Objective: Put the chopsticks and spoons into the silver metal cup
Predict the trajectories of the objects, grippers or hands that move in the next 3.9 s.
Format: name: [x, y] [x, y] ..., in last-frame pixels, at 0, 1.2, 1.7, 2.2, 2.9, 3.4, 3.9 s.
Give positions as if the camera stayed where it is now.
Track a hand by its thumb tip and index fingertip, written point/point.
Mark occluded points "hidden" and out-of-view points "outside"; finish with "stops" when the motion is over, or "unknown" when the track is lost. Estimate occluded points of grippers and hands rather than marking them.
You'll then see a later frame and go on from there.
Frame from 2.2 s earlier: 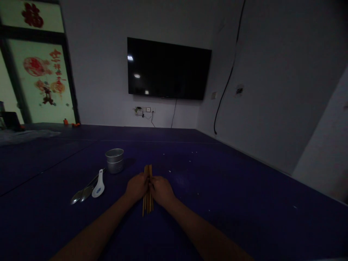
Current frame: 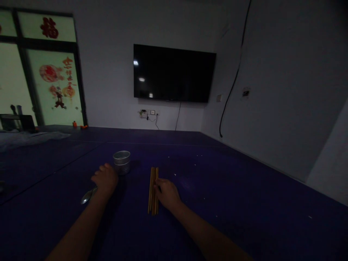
white ceramic soup spoon: hidden [141, 175] [148, 174] [164, 175] [162, 181] stops
right hand: [156, 186]/[153, 186] [146, 193]/[146, 179] [152, 183]/[152, 175] [169, 177]/[164, 177] [167, 184]/[165, 185] stops

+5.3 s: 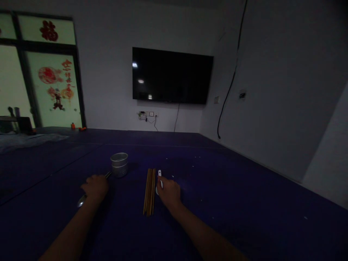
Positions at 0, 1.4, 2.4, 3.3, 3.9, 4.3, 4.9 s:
metal spoon: [84, 199] [96, 178] [163, 178] [162, 181] [162, 180] [163, 181] [169, 180]
metal spoon: [104, 178] [100, 172] [161, 181] [153, 184] [152, 184] [152, 184] [151, 186]
left hand: [102, 182]/[101, 183] [100, 176]/[99, 177] [155, 188]/[160, 175] [156, 188]/[161, 179] [154, 185]/[153, 187] [157, 187]/[152, 187] [159, 190]/[151, 188]
right hand: [159, 181]/[158, 177] [158, 181]/[157, 179] [162, 182]/[159, 191] [168, 175]/[166, 185] [173, 174]/[169, 182] [177, 174]/[172, 180] [184, 172]/[180, 178]

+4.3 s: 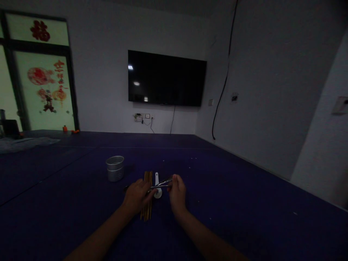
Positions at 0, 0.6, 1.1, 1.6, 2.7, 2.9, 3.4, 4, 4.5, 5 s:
metal spoon: [162, 183] [168, 182] [161, 183] hidden [172, 172] [171, 175] [166, 181] [166, 182] stops
metal spoon: [150, 188] [148, 190] [148, 191] [147, 192] [150, 201] stops
left hand: [155, 190]/[150, 191] [157, 193]/[149, 191] [155, 191]/[150, 189] [153, 193]/[156, 185] [155, 195]/[158, 189] [154, 193]/[152, 194] [155, 194]/[152, 197] [154, 195]/[151, 197] [154, 195]/[151, 198] [154, 197]/[152, 200]
right hand: [175, 176]/[170, 182] [182, 174]/[177, 180] [171, 174]/[164, 181] unknown

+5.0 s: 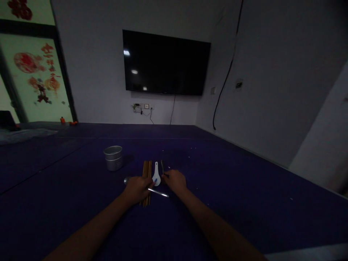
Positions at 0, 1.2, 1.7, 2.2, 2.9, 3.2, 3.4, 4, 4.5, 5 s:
metal spoon: [148, 188] [143, 180] [144, 179] [146, 179] [152, 173] [155, 173] [163, 169] [162, 170] [161, 171] [160, 176]
left hand: [153, 184]/[150, 188] [145, 175]/[145, 177] [147, 176]/[146, 177] [145, 177]/[145, 174] [144, 171]/[141, 176] [146, 175]/[149, 175] [149, 178]/[154, 173] [154, 182]/[157, 172] [153, 184]/[154, 176] [153, 183]/[154, 179]
right hand: [163, 175]/[163, 177] [154, 180]/[150, 172] [156, 179]/[153, 172] [150, 182]/[154, 182] [154, 174]/[164, 155] [155, 172]/[152, 170] [163, 168]/[156, 172] [156, 172]/[153, 177] [153, 175]/[152, 179] [151, 177]/[152, 187]

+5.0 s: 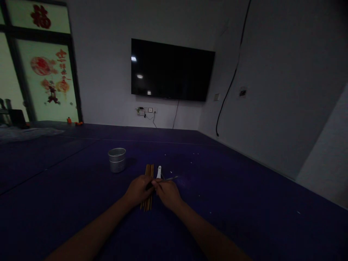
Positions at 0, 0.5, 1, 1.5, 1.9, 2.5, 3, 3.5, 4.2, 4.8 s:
metal spoon: [162, 181] [166, 178] [182, 163] [177, 165] [171, 170] [170, 176] [170, 177] hidden hidden hidden
right hand: [154, 181]/[154, 192] [156, 177]/[152, 183] [173, 166]/[169, 170] [176, 168]/[173, 175] [171, 174]/[172, 180] [169, 176]/[170, 181] [169, 177]/[169, 181] [165, 179]/[164, 181] [162, 182]/[164, 184] [161, 180]/[161, 184]

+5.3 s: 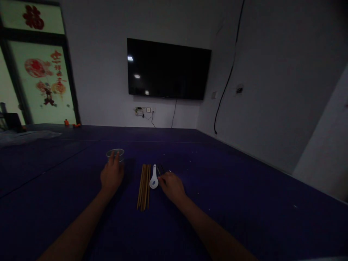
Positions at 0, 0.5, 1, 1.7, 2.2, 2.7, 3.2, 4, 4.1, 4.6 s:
silver metal cup: [115, 158] [123, 156] [157, 170] [180, 164] [175, 167] stops
left hand: [123, 164]/[120, 153] [125, 164]/[127, 162] [150, 181]/[155, 175] [146, 182]/[148, 182] stops
right hand: [159, 179]/[160, 183] [160, 177]/[159, 175] [158, 178]/[164, 159] [174, 169]/[189, 159] [170, 171]/[184, 160] [170, 173]/[183, 161] [171, 168]/[190, 156] [158, 178]/[156, 181] stops

